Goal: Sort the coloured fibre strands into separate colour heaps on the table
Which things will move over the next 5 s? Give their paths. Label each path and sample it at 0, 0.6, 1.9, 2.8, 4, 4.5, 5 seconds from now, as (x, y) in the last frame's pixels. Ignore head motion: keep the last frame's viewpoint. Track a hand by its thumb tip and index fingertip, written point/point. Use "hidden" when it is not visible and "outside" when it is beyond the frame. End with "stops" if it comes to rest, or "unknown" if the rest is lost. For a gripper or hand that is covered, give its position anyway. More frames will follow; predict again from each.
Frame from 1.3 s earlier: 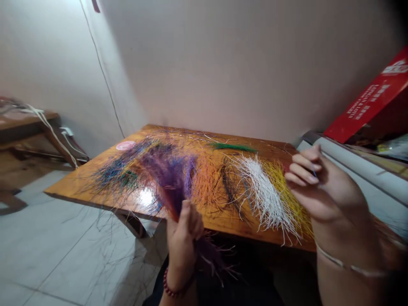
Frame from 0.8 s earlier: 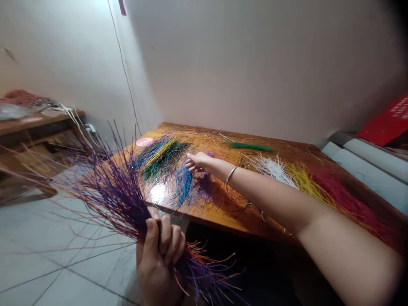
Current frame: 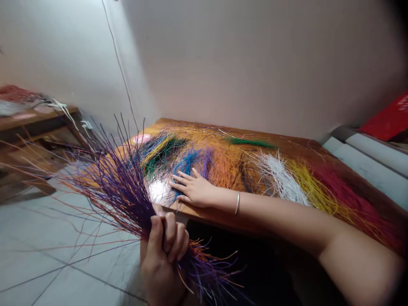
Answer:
mixed orange and purple fibre bundle: (147, 223) (215, 186) (250, 190) (250, 190) (253, 192) (255, 195) (256, 195)
large bunch of purple fibres: hidden hidden (272, 180) (280, 185) (292, 190) (297, 194) (302, 196)
left hand: (160, 215)/(166, 221) (222, 187)/(223, 198) (258, 192)/(259, 203) (255, 192)/(259, 202) (260, 196)/(261, 207) (263, 200)/(261, 214) (265, 200)/(263, 212)
right hand: (177, 199)/(169, 184) (234, 180)/(223, 172) (262, 179)/(259, 182) (262, 180)/(260, 180) (283, 179)/(276, 189) (274, 184)/(275, 182) (273, 185)/(274, 185)

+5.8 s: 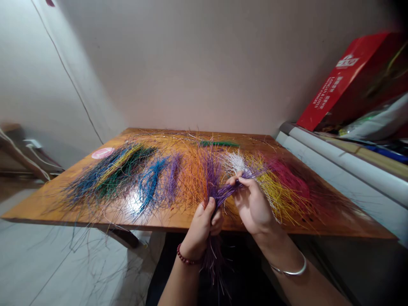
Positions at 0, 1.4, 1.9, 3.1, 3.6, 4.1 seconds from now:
large bunch of purple fibres: (236, 184) (240, 189) (240, 190) (239, 190) (240, 191) (241, 193)
left hand: (214, 198)/(216, 216) (214, 198)/(216, 211) (215, 198)/(216, 210) (216, 198)/(219, 207) (215, 197)/(222, 209) (217, 199)/(222, 208)
right hand: (239, 179)/(238, 178) (227, 185)/(230, 178) (221, 184)/(223, 185) (219, 185)/(219, 183) (223, 190)/(227, 188) (217, 191)/(222, 189)

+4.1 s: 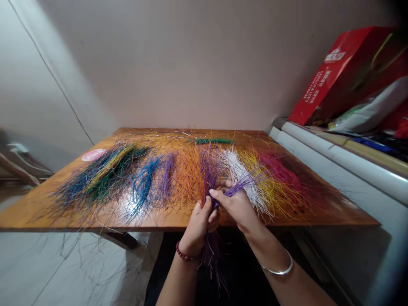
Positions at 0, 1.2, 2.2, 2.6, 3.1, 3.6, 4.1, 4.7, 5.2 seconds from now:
mixed orange and purple fibre bundle: (206, 194) (206, 192) (204, 194) (205, 194) (203, 197) (197, 200) (182, 201) (149, 205) (116, 220)
large bunch of purple fibres: (233, 190) (233, 188) (231, 188) (228, 186) (226, 190) (232, 192) (239, 192) (253, 197) (289, 194)
left hand: (210, 197)/(216, 206) (210, 193)/(215, 205) (209, 193)/(212, 209) (210, 194)/(216, 209) (213, 196)/(217, 210) (209, 202)/(211, 210) (194, 196)/(197, 208) (160, 198)/(160, 209) (125, 210)/(125, 221)
right hand: (210, 189)/(215, 187) (215, 185)/(217, 187) (217, 188)/(222, 193) (215, 189)/(216, 187) (212, 192)/(214, 207) (217, 192)/(221, 208) (229, 186)/(232, 200) (253, 185)/(260, 197) (291, 181)/(292, 185)

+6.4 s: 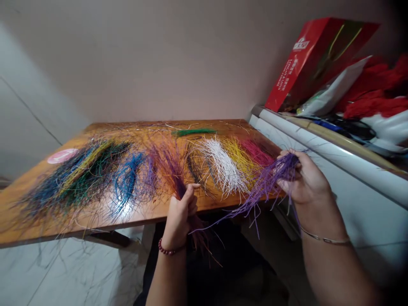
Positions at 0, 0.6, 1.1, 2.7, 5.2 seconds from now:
mixed orange and purple fibre bundle: (180, 192) (208, 200) (211, 202) (167, 197) (76, 233)
large bunch of purple fibres: (280, 170) (255, 167) (250, 173) hidden (147, 176)
left hand: (193, 184)/(198, 187) (222, 199)/(228, 197) (228, 201)/(232, 196) (179, 190)/(181, 196) (88, 222)/(99, 233)
right hand: (286, 153)/(291, 155) (260, 157)/(269, 166) (256, 159)/(265, 171) unknown

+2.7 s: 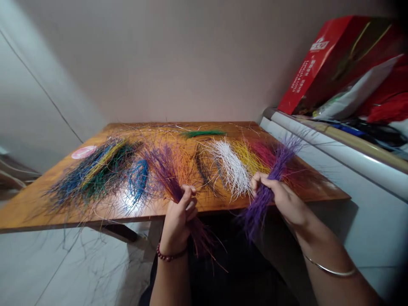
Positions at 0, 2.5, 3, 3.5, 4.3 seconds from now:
mixed orange and purple fibre bundle: (179, 194) (99, 220) (172, 179) (185, 179) (183, 179)
left hand: (191, 187)/(192, 194) (110, 211)/(118, 222) (174, 182)/(181, 183) (194, 179)/(191, 178) (191, 178)/(188, 182)

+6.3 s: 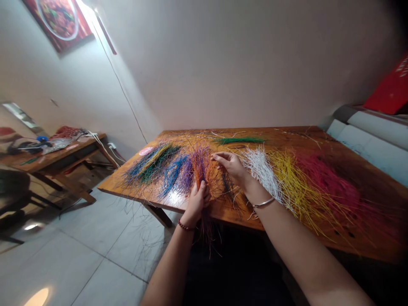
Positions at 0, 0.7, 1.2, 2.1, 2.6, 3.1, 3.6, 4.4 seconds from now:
white fibre strand: (212, 159) (255, 144) hidden hidden hidden hidden hidden hidden
right hand: (213, 157)/(212, 157) (259, 135)/(257, 137) unknown

